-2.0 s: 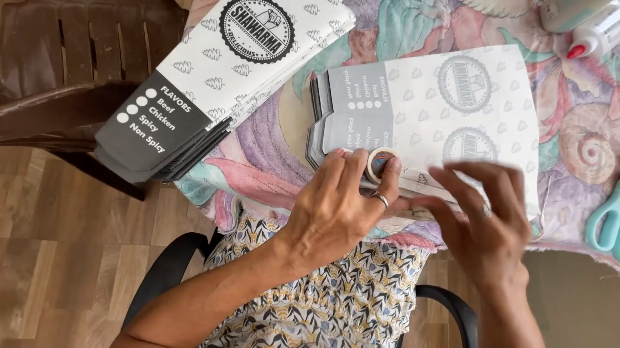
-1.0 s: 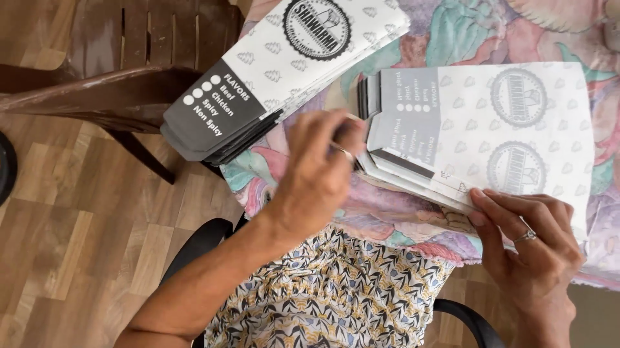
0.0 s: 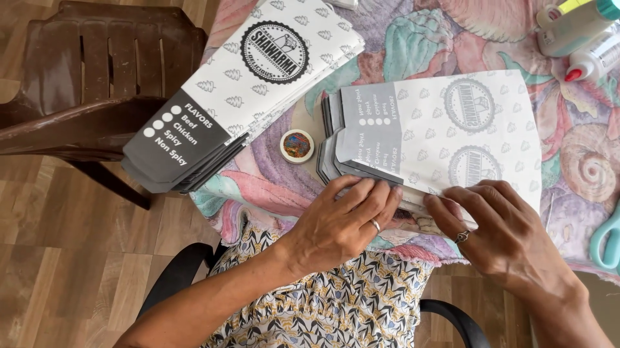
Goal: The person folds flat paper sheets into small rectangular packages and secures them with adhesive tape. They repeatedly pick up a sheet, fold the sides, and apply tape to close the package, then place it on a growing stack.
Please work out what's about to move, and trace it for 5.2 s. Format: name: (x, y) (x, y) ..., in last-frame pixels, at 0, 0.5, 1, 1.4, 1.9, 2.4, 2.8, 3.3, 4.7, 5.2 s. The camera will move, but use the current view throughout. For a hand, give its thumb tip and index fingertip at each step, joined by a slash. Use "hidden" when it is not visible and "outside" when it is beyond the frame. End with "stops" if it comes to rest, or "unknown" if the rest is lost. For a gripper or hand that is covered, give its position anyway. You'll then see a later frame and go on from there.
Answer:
printed shawarma paper wrapper: (438, 137) (431, 144) (434, 136) (435, 135) (438, 149) (448, 152) (448, 160) (450, 160) (445, 156) (439, 155)
left hand: (388, 209)/(399, 191) (393, 205)/(390, 190) (419, 228)/(392, 184) (418, 223)/(397, 182) (416, 212)/(383, 200) (377, 161)/(368, 178) (358, 163)/(380, 158) (371, 150)/(368, 155) (407, 166)/(387, 169) (393, 170)/(395, 174)
right hand: (447, 200)/(429, 197) (562, 172)/(551, 151) (460, 93)/(457, 93) (445, 69)/(448, 67) (427, 182)/(427, 174) (431, 185)/(427, 179) (499, 218)/(494, 213) (505, 229)/(499, 212) (512, 219)/(508, 207) (508, 213)/(492, 205)

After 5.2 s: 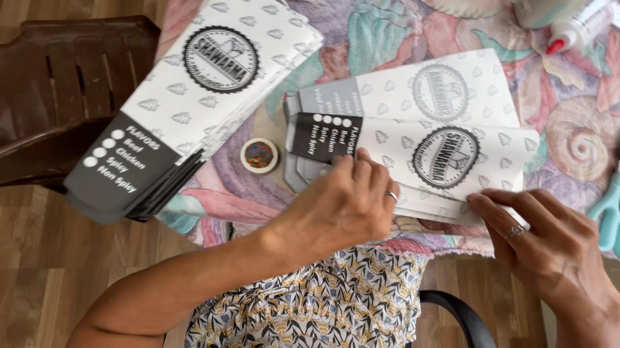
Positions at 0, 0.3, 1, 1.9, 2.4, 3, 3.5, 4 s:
small roll of tape: (259, 155) (259, 155) (259, 155) (355, 119) (343, 113) (413, 119) (478, 125) (510, 205)
printed shawarma paper wrapper: (412, 152) (408, 155) (409, 152) (396, 152) stops
left hand: (365, 171)/(366, 176) (379, 179)/(379, 177) (389, 178)/(348, 166) (357, 197)/(402, 169) (339, 201)/(404, 168) (338, 197)/(400, 167) (340, 197)/(407, 169) (385, 257)/(409, 165)
right hand: (490, 207)/(471, 200) (483, 213)/(452, 196) (259, 192)/(246, 159) (362, 142)/(342, 120) (353, 129)/(338, 117) (427, 140)/(415, 117) (481, 145)/(479, 122) (516, 226)/(510, 202)

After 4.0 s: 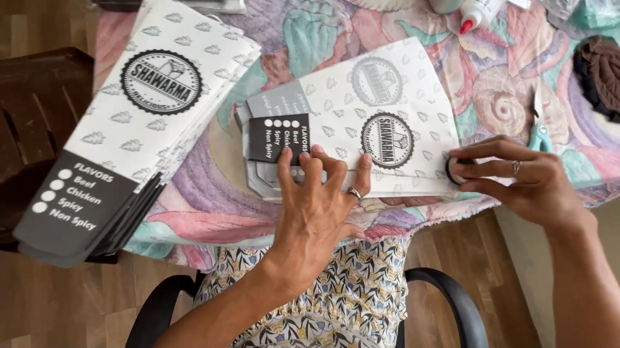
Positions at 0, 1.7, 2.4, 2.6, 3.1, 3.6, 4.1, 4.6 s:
small roll of tape: (457, 170) (488, 116) stops
printed shawarma paper wrapper: (354, 141) (133, 145) (133, 135) stops
printed shawarma paper wrapper: (349, 100) (349, 100) (358, 132) stops
left hand: (362, 240)/(365, 151) (173, 195)/(91, 124) (278, 183)/(246, 164) (307, 198)/(302, 169) (317, 203)/(310, 174) (318, 197)/(310, 173) (320, 183)/(307, 178) (309, 175)/(310, 187)
right hand: (467, 187)/(457, 168) (478, 124)/(483, 114) (377, 203)/(372, 187) (378, 199)/(373, 185) (386, 193)/(376, 186) (386, 192)/(376, 185) (374, 197)/(375, 189) (374, 187)/(372, 187)

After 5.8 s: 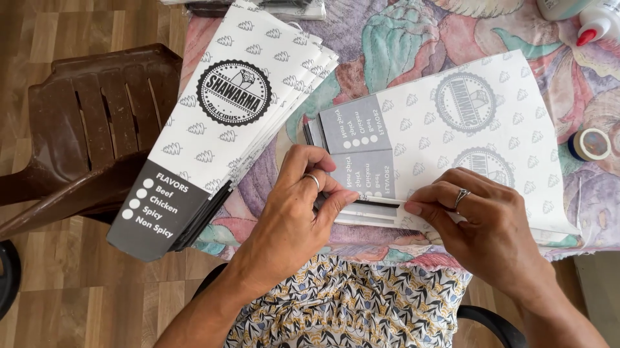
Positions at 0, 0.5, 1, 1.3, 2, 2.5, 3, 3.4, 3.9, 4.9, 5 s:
small roll of tape: (591, 145) (591, 145) (591, 145) (591, 145) (591, 145) (591, 145) (591, 145) (591, 145) (591, 145) (560, 235) (535, 230)
left hand: (353, 194)/(336, 193) (356, 194)/(335, 194) (369, 199)/(378, 197) (369, 215)/(380, 200) (393, 280)/(435, 206) (366, 209)/(471, 212) (358, 209)/(475, 209) (380, 212)/(474, 211) (376, 209)/(475, 209) (355, 212)/(465, 207) (353, 214)/(462, 205)
right hand: (410, 205)/(415, 206) (409, 205)/(413, 207) (408, 206)/(409, 204) (447, 213)/(449, 208) (441, 205)/(463, 207) (482, 215)/(483, 211) (515, 222)/(520, 221) (498, 216)/(512, 219) (524, 220)/(545, 209) (555, 250)/(566, 240) (525, 250)/(538, 234)

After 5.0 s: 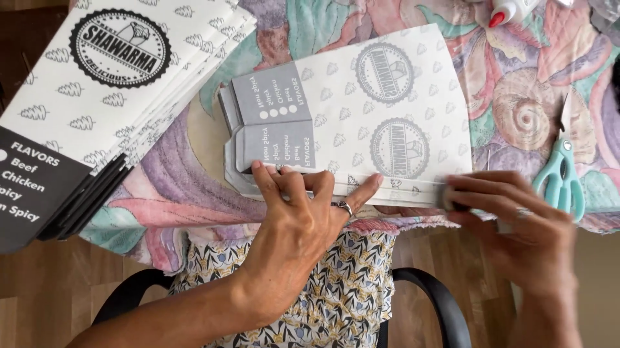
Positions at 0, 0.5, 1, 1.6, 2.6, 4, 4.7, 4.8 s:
small roll of tape: (449, 197) (403, 188) (390, 183) (374, 199) (284, 159) (202, 159) stops
printed shawarma paper wrapper: (358, 118) (354, 114) (349, 118) (343, 130) (362, 129) (363, 127) (383, 71) (357, 111)
left hand: (279, 189)/(383, 174) (295, 190)/(384, 171) (306, 199)/(373, 171) (310, 185)/(319, 182) (296, 172)/(299, 180) (330, 220)/(339, 203) (344, 217)/(331, 194) (344, 209)/(334, 188)
right hand: (441, 216)/(451, 200) (401, 213)/(406, 192) (389, 205)/(392, 185) (371, 221)/(378, 201) (378, 196)/(376, 187) (375, 196)/(366, 188) (426, 130)/(418, 135) (383, 167)/(361, 161)

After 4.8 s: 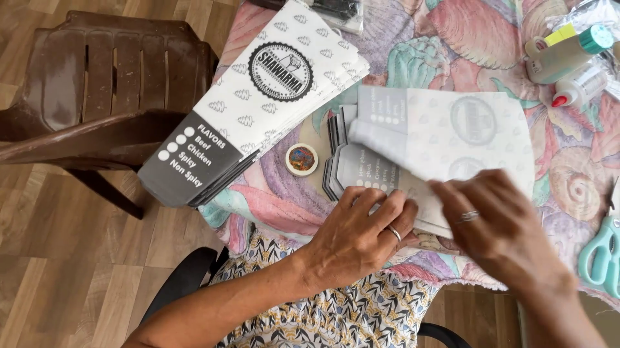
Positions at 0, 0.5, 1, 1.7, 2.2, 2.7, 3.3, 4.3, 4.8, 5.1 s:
small roll of tape: (301, 159) (301, 159) (301, 159) (301, 159) (301, 159) (301, 159) (301, 159) (301, 159) (318, 144) (403, 153)
printed shawarma paper wrapper: (441, 145) (438, 152) (435, 165) (447, 171) (454, 182) (455, 182) (449, 175) (439, 169) (452, 176) (434, 176)
left hand: (412, 225)/(413, 203) (422, 236)/(403, 184) (422, 232)/(406, 187) (387, 177)/(379, 192) (384, 167)/(380, 182) (383, 166)/(390, 175) (412, 177)/(383, 188) (412, 221)/(438, 185) (390, 218)/(420, 196) (389, 227)/(433, 205)
right hand: (449, 196)/(436, 186) (451, 89)/(444, 87) (471, 148)/(473, 148) (429, 200)/(426, 193) (497, 243)/(494, 231) (493, 243)/(499, 238) (500, 239)/(499, 228) (519, 225)/(481, 218) (311, 157)/(340, 171) (404, 169)/(396, 147)

